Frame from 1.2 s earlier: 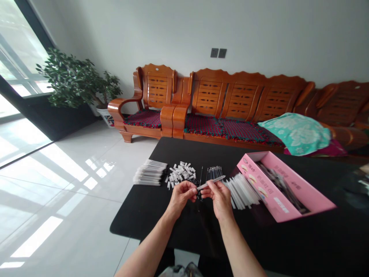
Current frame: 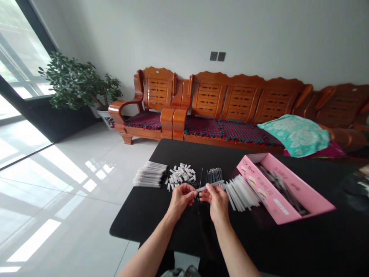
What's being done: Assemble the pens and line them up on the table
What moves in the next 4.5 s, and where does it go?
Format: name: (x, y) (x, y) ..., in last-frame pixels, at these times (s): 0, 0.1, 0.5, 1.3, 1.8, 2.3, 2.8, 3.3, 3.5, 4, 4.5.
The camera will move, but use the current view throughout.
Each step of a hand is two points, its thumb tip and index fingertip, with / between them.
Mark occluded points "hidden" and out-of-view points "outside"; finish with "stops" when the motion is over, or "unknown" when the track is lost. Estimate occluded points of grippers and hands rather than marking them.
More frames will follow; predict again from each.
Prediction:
small white pen cap: hidden hidden hidden hidden hidden hidden (178, 187) (181, 186) (187, 186) (194, 190) (196, 191)
small black pen tip: (195, 192) (195, 191) (195, 190) (193, 192) (195, 196) (202, 203) hidden hidden hidden hidden hidden
left hand: (199, 190)/(194, 193) (198, 190)/(195, 190) (197, 190)/(194, 192) (196, 192)/(193, 194) (197, 195)/(193, 199) (197, 201)/(195, 200) (180, 189)/(181, 185) (184, 186)/(183, 183) (187, 185)/(188, 183) (194, 189)/(194, 189) (197, 190)/(196, 192)
right hand: (207, 183)/(207, 187) (207, 183)/(207, 187) (206, 182)/(206, 186) (205, 183)/(205, 187) (204, 184)/(205, 189) (206, 186)/(206, 189) (214, 189)/(210, 186) (218, 187)/(213, 185) (214, 187)/(212, 187) (211, 187)/(210, 187) (210, 186)/(210, 187)

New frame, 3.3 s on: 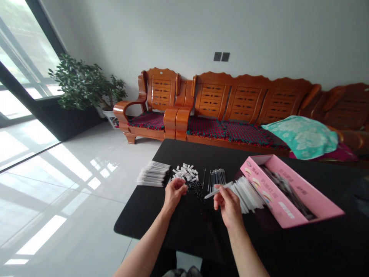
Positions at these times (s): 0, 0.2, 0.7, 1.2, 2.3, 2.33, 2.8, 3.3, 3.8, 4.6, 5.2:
translucent white pen barrel: (219, 190) (216, 191) (212, 191) (212, 190) (150, 184) stops
translucent white pen barrel: hidden hidden hidden hidden hidden hidden hidden hidden (219, 195) (221, 194) (225, 182)
thin black ink refill: (204, 179) (204, 179) (204, 179) (204, 179) (204, 179) (204, 179) (204, 179) (204, 179) (205, 176) (205, 177) (203, 192)
small white pen cap: (184, 186) (190, 187) (197, 191) (199, 192) hidden hidden hidden hidden hidden hidden hidden
left hand: (187, 186)/(186, 183) (190, 186)/(191, 183) (197, 190)/(197, 189) (201, 191)/(199, 193) (140, 178)/(139, 179) (140, 178)/(139, 178) unknown
right hand: (221, 188)/(217, 186) (218, 188)/(216, 188) (214, 188)/(214, 188) (214, 187)/(213, 188) (215, 195)/(215, 194) (215, 196)/(215, 194) unknown

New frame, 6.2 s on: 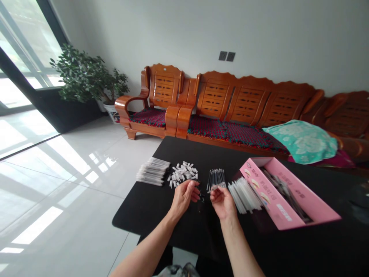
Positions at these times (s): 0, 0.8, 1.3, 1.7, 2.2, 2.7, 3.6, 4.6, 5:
translucent white pen barrel: (219, 186) (222, 190) (220, 191) (214, 189) stops
left hand: (194, 182)/(199, 186) (196, 198)/(198, 197) (198, 191)/(198, 192) (199, 187)/(198, 189) (200, 188)/(198, 191) (202, 189)/(198, 192) (203, 191)/(198, 190) (200, 188)/(198, 190) (202, 193)/(198, 196)
right hand: (214, 188)/(214, 187) (223, 190)/(224, 190) (218, 190)/(219, 190) (212, 190)/(212, 189) (211, 189)/(212, 189) (210, 189)/(212, 189) stops

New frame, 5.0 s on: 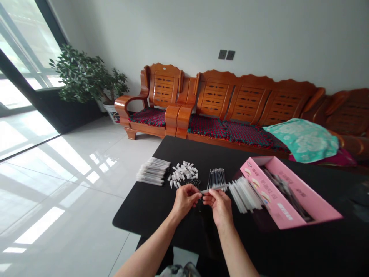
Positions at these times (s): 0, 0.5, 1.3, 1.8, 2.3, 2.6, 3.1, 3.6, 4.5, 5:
translucent white pen barrel: (213, 191) (212, 192) (209, 193) (197, 197) (199, 193) (207, 193) (214, 191) (212, 190) (150, 181) (150, 182)
small white pen cap: hidden hidden (172, 182) (180, 182) (185, 182) (191, 186) (199, 190) (200, 190) hidden hidden
left hand: (203, 193)/(198, 195) (200, 194)/(198, 193) (171, 183)/(173, 180) (184, 177)/(183, 180) (188, 180)/(187, 180) (192, 184)/(191, 183) (200, 188)/(197, 189) (201, 190)/(199, 191) (138, 171)/(138, 171) (138, 172)/(138, 172)
right hand: (209, 189)/(211, 191) (210, 190)/(212, 193) (211, 194)/(212, 182) (203, 199)/(199, 198) (204, 196)/(202, 195) (210, 191)/(209, 191) (215, 188)/(213, 188) (213, 186)/(211, 187) (220, 202)/(218, 200) (237, 199)/(238, 201)

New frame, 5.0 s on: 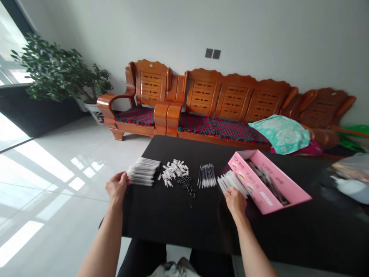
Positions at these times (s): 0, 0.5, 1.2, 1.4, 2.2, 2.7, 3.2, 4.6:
translucent white pen barrel: (222, 186) (218, 188) (213, 191) (212, 191) (212, 191) (213, 190) (213, 191) (215, 170)
thin black ink refill: hidden hidden hidden hidden hidden hidden (201, 176) (194, 181)
left hand: (126, 174)/(126, 173) (138, 172)/(137, 170) (200, 182)/(200, 182) (201, 184)/(200, 182) (197, 178)/(197, 178) (197, 178)/(197, 175) (197, 177)/(197, 174) (182, 192)/(185, 191)

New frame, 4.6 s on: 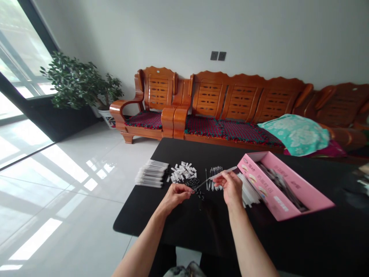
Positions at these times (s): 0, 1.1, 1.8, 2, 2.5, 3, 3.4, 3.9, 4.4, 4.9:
translucent white pen barrel: (224, 172) (221, 185) (218, 188) (215, 185) (212, 183) stops
small black pen tip: hidden (192, 187) (200, 191) (197, 188) stops
left hand: (191, 194)/(194, 193) (193, 189)/(195, 187) (201, 191)/(201, 192) (197, 188)/(198, 188) (197, 188)/(196, 189) (198, 188)/(196, 190) (200, 191)/(197, 184) (199, 189)/(195, 190) stops
right hand: (222, 172)/(222, 174) (221, 184)/(221, 186) (216, 186)/(216, 188) (214, 184)/(213, 185) (211, 182)/(211, 184) (210, 182)/(210, 184) stops

